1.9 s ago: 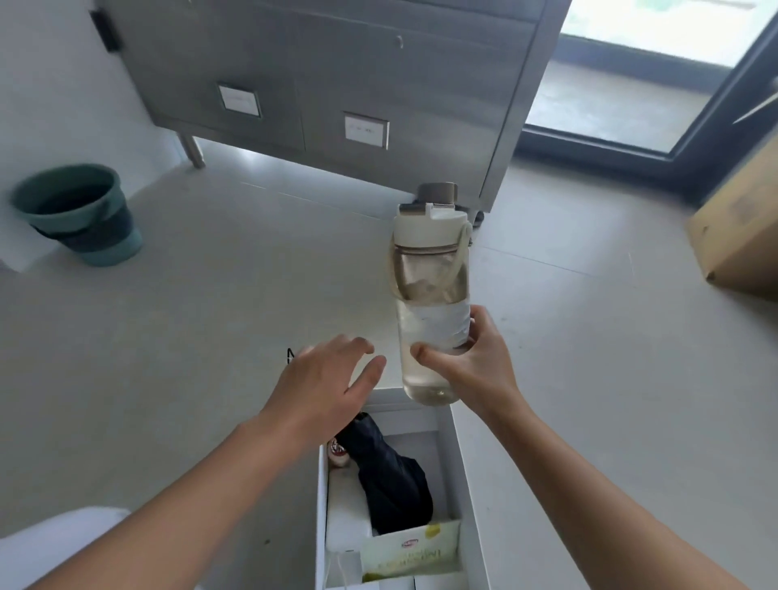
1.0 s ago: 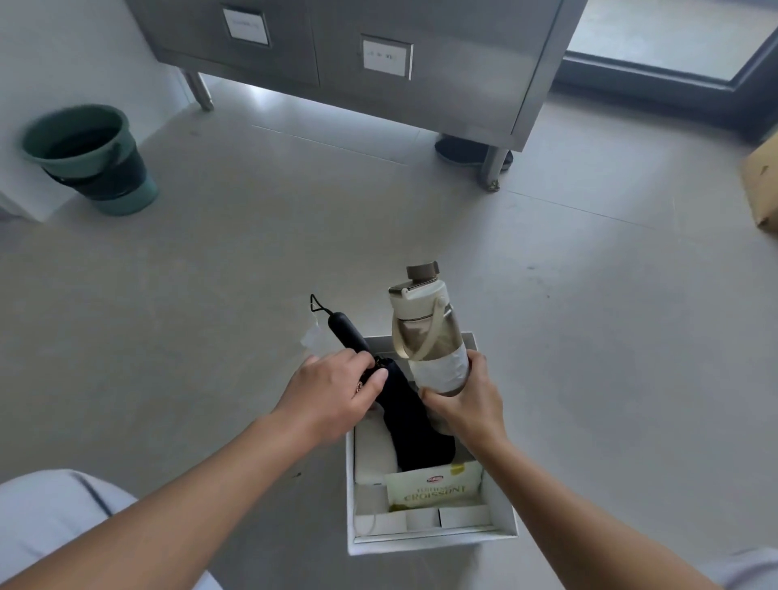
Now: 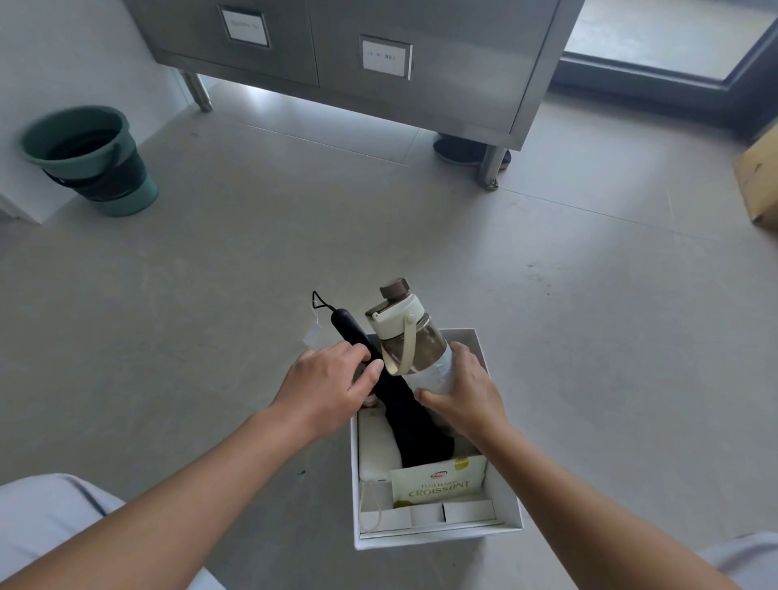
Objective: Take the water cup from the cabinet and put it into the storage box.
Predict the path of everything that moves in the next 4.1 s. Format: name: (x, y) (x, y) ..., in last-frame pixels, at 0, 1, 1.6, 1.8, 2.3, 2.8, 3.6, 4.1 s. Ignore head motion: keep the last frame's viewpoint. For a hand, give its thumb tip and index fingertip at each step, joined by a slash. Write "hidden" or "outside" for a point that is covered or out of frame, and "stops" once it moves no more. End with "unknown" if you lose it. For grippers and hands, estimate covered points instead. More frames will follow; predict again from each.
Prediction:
translucent brown water bottle with cream lid: (422, 359) (437, 376) (434, 378) (436, 378) (432, 388) (449, 393) stops
black folded umbrella: (399, 397) (399, 397) (399, 397) (399, 397) (399, 397) (390, 397) (389, 369) (386, 366)
left hand: (376, 360)/(368, 366) (373, 370)/(363, 378) (360, 373)/(348, 377) (359, 362)/(349, 364) (337, 341)/(330, 341) (312, 341)/(305, 342) (351, 333)/(343, 337) (352, 322)/(344, 330)
right hand: (417, 392)/(446, 348) (424, 409)/(457, 386) (411, 381)/(448, 336) (415, 370)/(455, 319) (387, 344)/(403, 299) (349, 341)/(358, 327) (384, 317)/(389, 303) (384, 320)/(399, 290)

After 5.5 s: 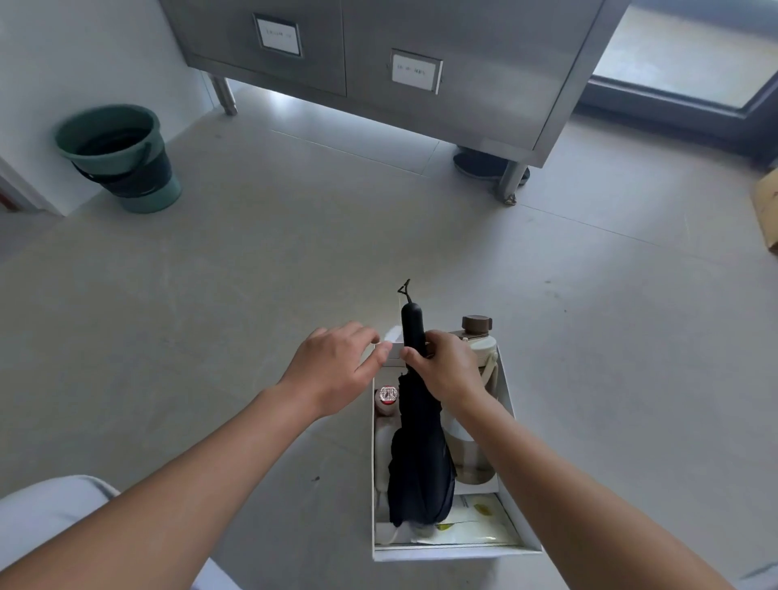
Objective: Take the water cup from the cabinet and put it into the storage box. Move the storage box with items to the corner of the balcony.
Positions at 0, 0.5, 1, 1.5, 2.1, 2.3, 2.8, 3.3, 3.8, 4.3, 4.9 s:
black folded umbrella: (419, 426) (440, 418) (440, 418) (440, 418) (440, 418) (440, 418) (440, 418) hidden hidden hidden hidden
left hand: (384, 343)/(375, 348) (385, 335)/(376, 339) (440, 321)/(423, 322) (447, 318)/(428, 316) unknown
right hand: (403, 347)/(414, 348) (426, 336)/(434, 315) (477, 317)/(494, 280) (494, 336)/(511, 297) unknown

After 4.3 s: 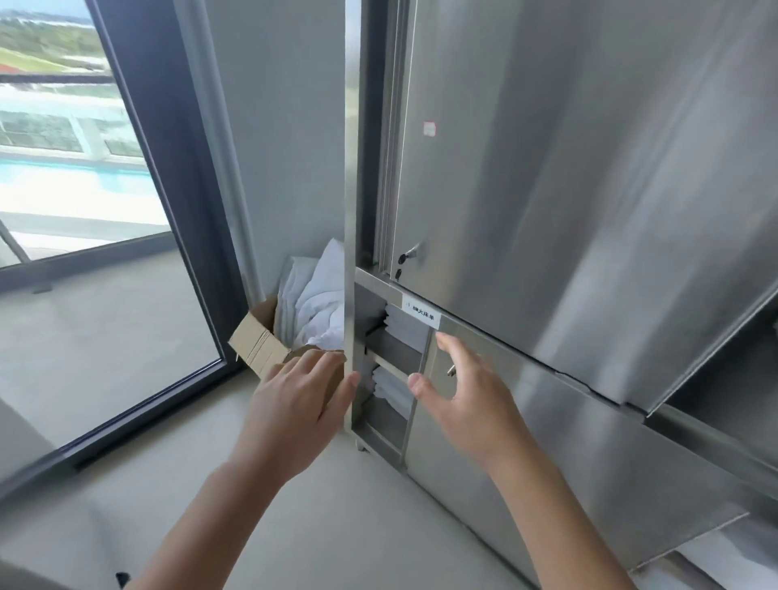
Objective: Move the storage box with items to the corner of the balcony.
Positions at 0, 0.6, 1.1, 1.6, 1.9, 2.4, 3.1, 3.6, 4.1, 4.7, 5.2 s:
left hand: (352, 374)/(346, 370) (513, 353)/(496, 342) outside unknown
right hand: (413, 372)/(437, 327) (573, 376)/(606, 338) outside unknown

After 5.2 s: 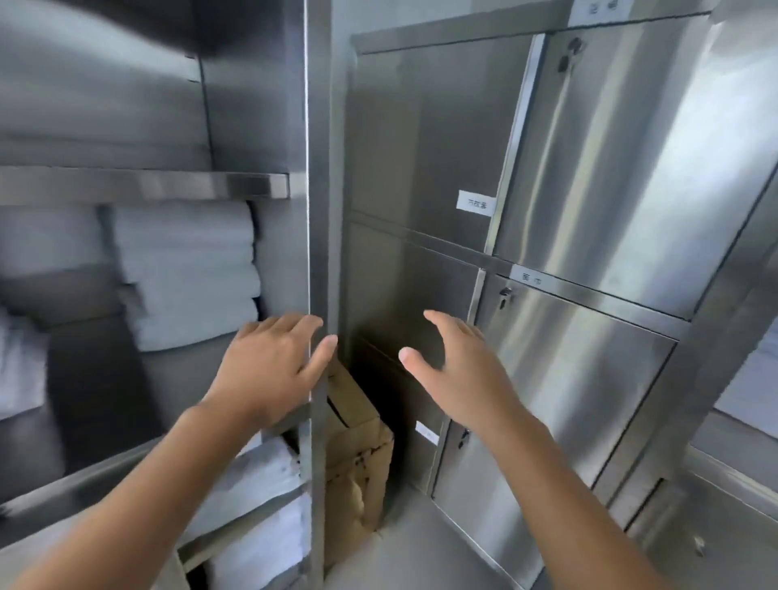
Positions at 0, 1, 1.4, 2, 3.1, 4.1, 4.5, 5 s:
left hand: (331, 338)/(320, 335) (68, 578)/(45, 575) (0, 589)/outside unknown
right hand: (407, 344)/(427, 303) (167, 518)/(182, 436) (94, 525)/(111, 449) unknown

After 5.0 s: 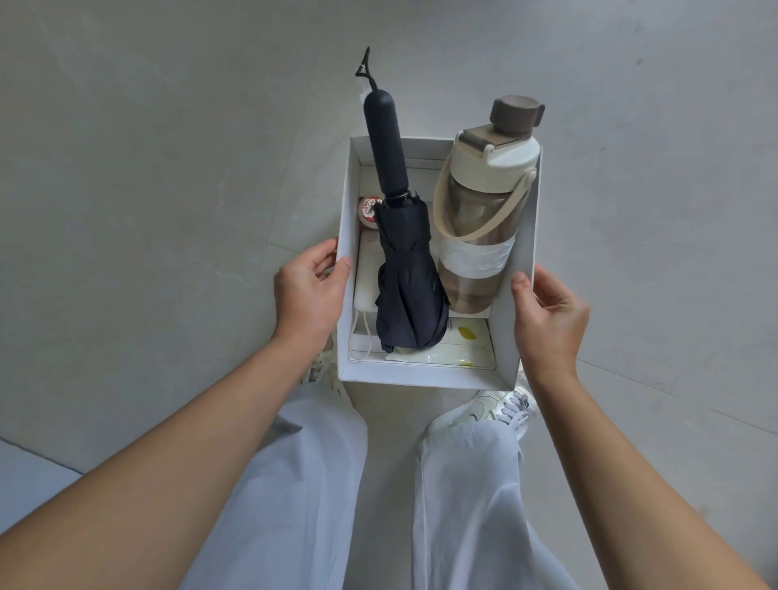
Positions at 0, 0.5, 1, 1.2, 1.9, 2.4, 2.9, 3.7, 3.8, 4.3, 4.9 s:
translucent brown water bottle with cream lid: (481, 214) hidden hidden hidden hidden hidden hidden hidden hidden outside outside
black folded umbrella: (405, 240) hidden hidden hidden hidden hidden hidden hidden hidden outside outside
white storage box: (438, 264) hidden hidden hidden hidden hidden hidden hidden hidden outside outside

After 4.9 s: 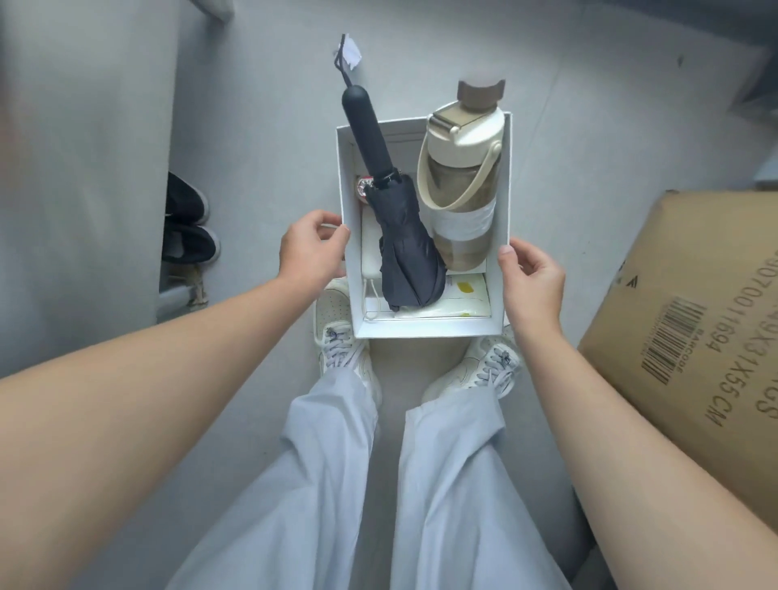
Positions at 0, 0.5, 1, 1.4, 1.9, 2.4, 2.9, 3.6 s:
translucent brown water bottle with cream lid: (463, 186) (458, 187) (459, 186) (437, 114) (428, 95) (415, 67) (426, 33) (433, 17)
black folded umbrella: (397, 215) (397, 218) (399, 219) (412, 190) (412, 174) (417, 156) (440, 126) (437, 117)
white storage box: (425, 229) (425, 230) (424, 230) (443, 178) (442, 160) (447, 129) (470, 93) (467, 86)
left hand: (343, 227)/(341, 224) (336, 215)/(344, 227) (337, 218)/(344, 230) (360, 228)/(361, 227) (322, 183)/(305, 162) (329, 187)/(306, 169) (356, 171)/(332, 151) (349, 159)/(324, 136)
right hand: (503, 248)/(505, 243) (516, 283)/(512, 276) (496, 299)/(491, 301) (550, 206)/(572, 202) (505, 225)/(518, 199) (488, 240)/(501, 222) (516, 195)/(538, 183) (505, 190)/(532, 178)

